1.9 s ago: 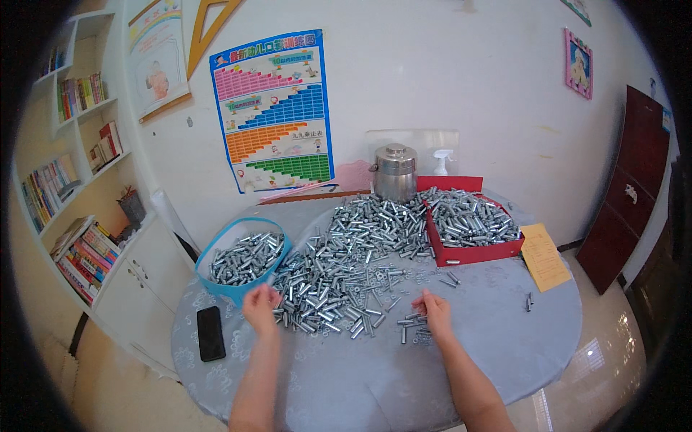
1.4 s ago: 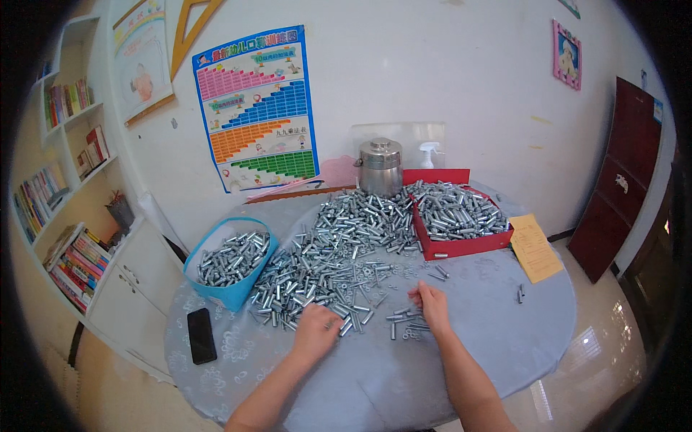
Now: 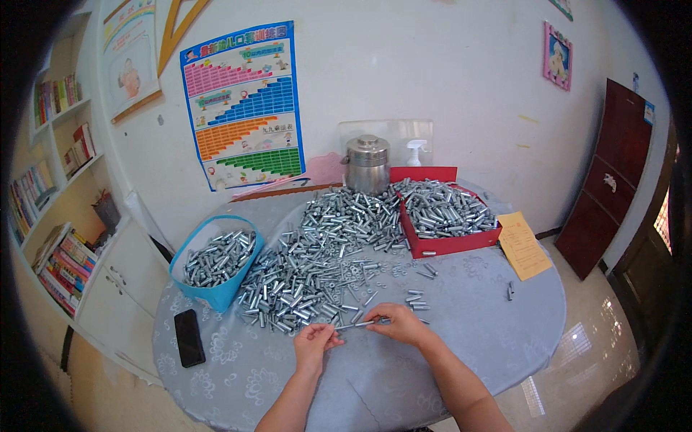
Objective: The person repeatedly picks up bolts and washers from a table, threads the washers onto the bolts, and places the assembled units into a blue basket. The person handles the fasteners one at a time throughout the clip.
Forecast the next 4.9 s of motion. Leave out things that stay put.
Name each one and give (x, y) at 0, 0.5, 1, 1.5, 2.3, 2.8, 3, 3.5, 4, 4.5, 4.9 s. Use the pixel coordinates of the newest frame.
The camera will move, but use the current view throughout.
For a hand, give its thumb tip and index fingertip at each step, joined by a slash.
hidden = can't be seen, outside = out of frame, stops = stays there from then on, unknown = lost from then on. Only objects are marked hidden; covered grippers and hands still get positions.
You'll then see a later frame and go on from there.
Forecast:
silver metal sleeve: (365, 323) (354, 327) stops
small metal washer: hidden hidden hidden hidden (376, 304) (360, 316) (355, 322) hidden hidden hidden hidden
small metal washer: hidden hidden hidden hidden hidden hidden hidden (405, 290) (363, 314) (357, 322) hidden
right hand: (371, 329)/(367, 320) (360, 331)/(356, 323) (404, 281)/(404, 275) (408, 282)/(413, 277) (378, 306)/(375, 303) (364, 318)/(361, 316) (359, 326)/(358, 320) (407, 291)/(412, 288) (367, 315)/(365, 311) (361, 324)/(361, 318) (387, 287)/(391, 281)

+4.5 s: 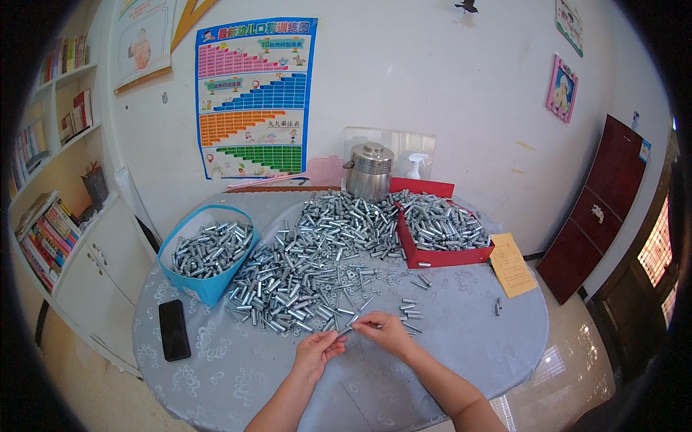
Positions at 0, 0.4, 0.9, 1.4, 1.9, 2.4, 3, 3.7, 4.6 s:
silver bolt: (343, 333) (342, 331) (342, 331) (346, 333) (350, 335) (342, 331) (336, 328) (207, 259) hidden
silver metal sleeve: (345, 332) (344, 330) (343, 330) (346, 333) (350, 335) (342, 331) (336, 328) (207, 259) hidden
small hex nut: hidden (382, 290) (363, 314) (359, 330) (364, 332) (353, 328) (346, 324) hidden hidden
left hand: (332, 334)/(336, 334) (330, 332)/(335, 332) (331, 332)/(334, 332) (332, 333)/(336, 334) (338, 335)/(341, 334) (330, 331)/(332, 331) (325, 329)/(327, 329) (212, 258)/(207, 256) (352, 324)/(350, 324)
right hand: (357, 328)/(356, 322) (381, 294)/(386, 288) (367, 321)/(363, 312) (363, 334)/(361, 324) (364, 329)/(365, 334) (366, 327)/(359, 330) (367, 324)/(357, 334) (406, 295)/(392, 304) (403, 326)/(407, 322)

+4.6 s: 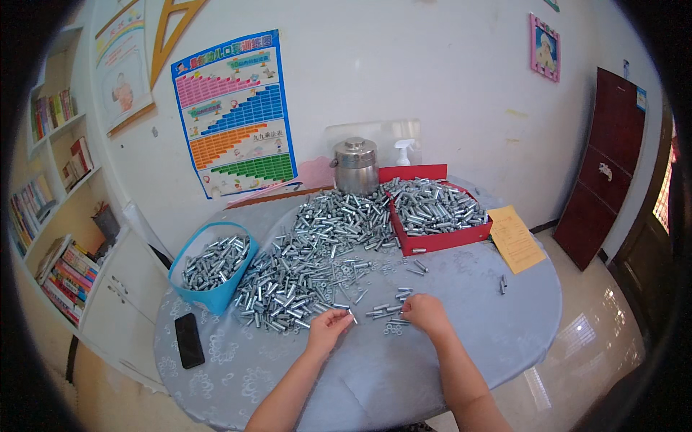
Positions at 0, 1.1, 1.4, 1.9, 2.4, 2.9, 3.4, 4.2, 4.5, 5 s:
silver bolt: (351, 315) (352, 334) (347, 329) (344, 326) (344, 324) (344, 322) (349, 322) stops
silver metal sleeve: (403, 312) (352, 327) (347, 327) (343, 323) (344, 324) (344, 322) (349, 322) stops
small metal washer: hidden hidden hidden (395, 281) (379, 285) (355, 321) (355, 318) hidden hidden hidden
small hex nut: hidden hidden hidden hidden hidden hidden hidden hidden (388, 332) (368, 317)
left hand: (350, 318)/(349, 318) (355, 332)/(347, 324) (350, 329)/(342, 315) (346, 325)/(342, 316) (337, 322)/(334, 317) (332, 322)/(334, 321) (338, 324)/(341, 325) stops
right hand: (404, 316)/(408, 311) (358, 325)/(355, 318) (378, 303)/(377, 296) (394, 283)/(401, 280) (381, 287)/(385, 286) (360, 321)/(359, 318) (357, 321)/(357, 314) (390, 337)/(389, 330) (392, 337)/(390, 330) (372, 322)/(371, 313)

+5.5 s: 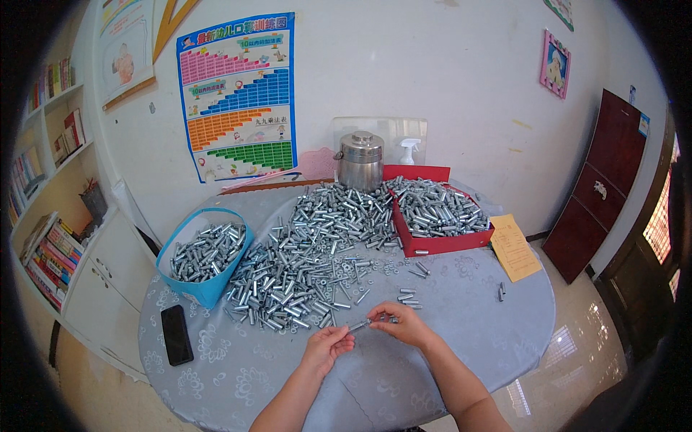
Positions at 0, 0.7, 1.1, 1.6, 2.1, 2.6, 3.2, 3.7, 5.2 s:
silver bolt: (358, 326) (359, 326) (359, 323) (353, 322) (347, 319) (211, 269) hidden hidden hidden
silver metal sleeve: (358, 326) (359, 326) (359, 323) (353, 322) (347, 319) (211, 269) hidden hidden hidden
small hex nut: (370, 321) (370, 323) (370, 319) (362, 317) (354, 316) hidden hidden hidden hidden
silver bolt: hidden hidden hidden hidden hidden hidden (326, 326) (325, 321) (353, 332)
silver metal sleeve: hidden hidden hidden hidden hidden hidden hidden (384, 308) (354, 327)
left hand: (343, 329)/(345, 331) (345, 328)/(346, 331) (345, 327)/(345, 330) (339, 324)/(339, 328) (334, 323)/(334, 324) (216, 269)/(212, 265) (334, 334)/(324, 328) (328, 330)/(322, 321) (354, 339)/(346, 333)
right hand: (374, 326)/(370, 316) (370, 326)/(372, 321) (376, 310)/(374, 324) (374, 311)/(366, 319) (372, 314)/(364, 325) (401, 288)/(389, 298) (418, 279)/(408, 285) (394, 315)/(394, 310) (360, 326)/(357, 318)

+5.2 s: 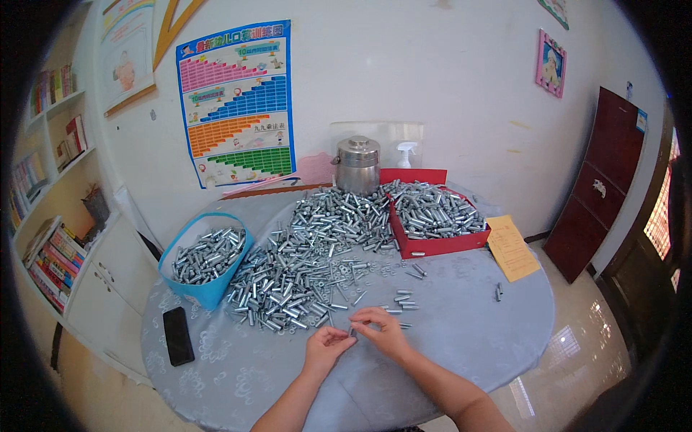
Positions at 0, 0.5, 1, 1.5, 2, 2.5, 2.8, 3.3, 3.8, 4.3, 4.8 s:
silver bolt: (350, 333) (333, 327) (327, 327) (327, 327) (330, 325) (339, 330) (342, 330) (345, 329) (340, 323) (340, 323) (349, 330)
silver metal sleeve: (351, 327) (332, 325) (326, 326) (326, 326) (330, 325) (339, 330) (342, 330) (345, 329) (340, 323) (340, 323) (349, 330)
small metal washer: hidden hidden hidden (401, 266) (387, 274) (352, 328) (351, 327) (352, 323) hidden hidden hidden
small hex nut: hidden hidden hidden hidden hidden hidden hidden hidden (369, 281) (365, 301) (360, 327)
left hand: (351, 340)/(344, 333) (336, 330)/(328, 317) (330, 325)/(322, 317) (331, 326)/(323, 318) (324, 325)/(319, 322) (327, 329)/(327, 328) (328, 329)/(329, 330) (335, 333)/(338, 334) (329, 328)/(331, 328) (329, 329)/(332, 328) (335, 332)/(336, 332)
right hand: (357, 326)/(354, 319) (396, 293)/(393, 289) (404, 267)/(406, 264) (399, 269)/(403, 265) (387, 280)/(391, 276) (356, 329)/(355, 325) (356, 329)/(354, 324) (358, 324)/(355, 317) (372, 286)/(372, 279) (366, 306)/(367, 300) (361, 327)/(361, 330)

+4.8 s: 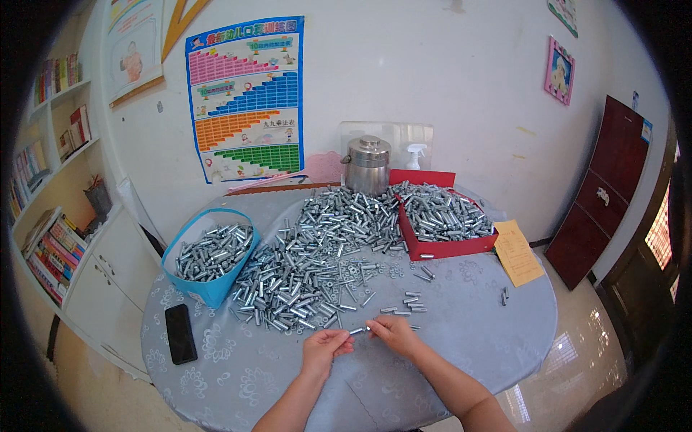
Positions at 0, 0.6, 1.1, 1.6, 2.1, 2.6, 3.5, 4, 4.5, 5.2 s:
silver bolt: (357, 330) (349, 326) (316, 312) (226, 251) hidden hidden hidden hidden hidden hidden
silver metal sleeve: (357, 330) (349, 326) (316, 312) (226, 251) hidden hidden hidden hidden hidden hidden
small hex nut: (368, 328) (358, 323) (320, 308) hidden hidden hidden hidden hidden hidden hidden
silver bolt: hidden hidden hidden hidden hidden (339, 316) (353, 332) (351, 321) (346, 318) (356, 326)
silver metal sleeve: hidden (401, 318) (401, 318) (401, 318) (401, 318) (400, 319) (376, 330) (345, 324) (332, 323) (349, 328)
small metal washer: hidden hidden hidden hidden hidden hidden hidden hidden (361, 296) (367, 320)
left hand: (343, 332)/(344, 332) (337, 330)/(338, 331) (307, 316)/(308, 317) (232, 260)/(227, 255) (339, 337)/(344, 331) (332, 312)/(331, 308) (349, 332)/(349, 329) (338, 325)/(342, 323) (333, 322)/(340, 322) (344, 328)/(349, 329)
right hand: (369, 328)/(368, 331) (372, 321)/(365, 332) (392, 302)/(381, 317) (405, 291)/(391, 304) (418, 285)/(410, 289) (380, 323)/(381, 315) (364, 337)/(362, 327) (368, 293)/(368, 288) (362, 298)/(367, 293) (372, 319)/(370, 316)

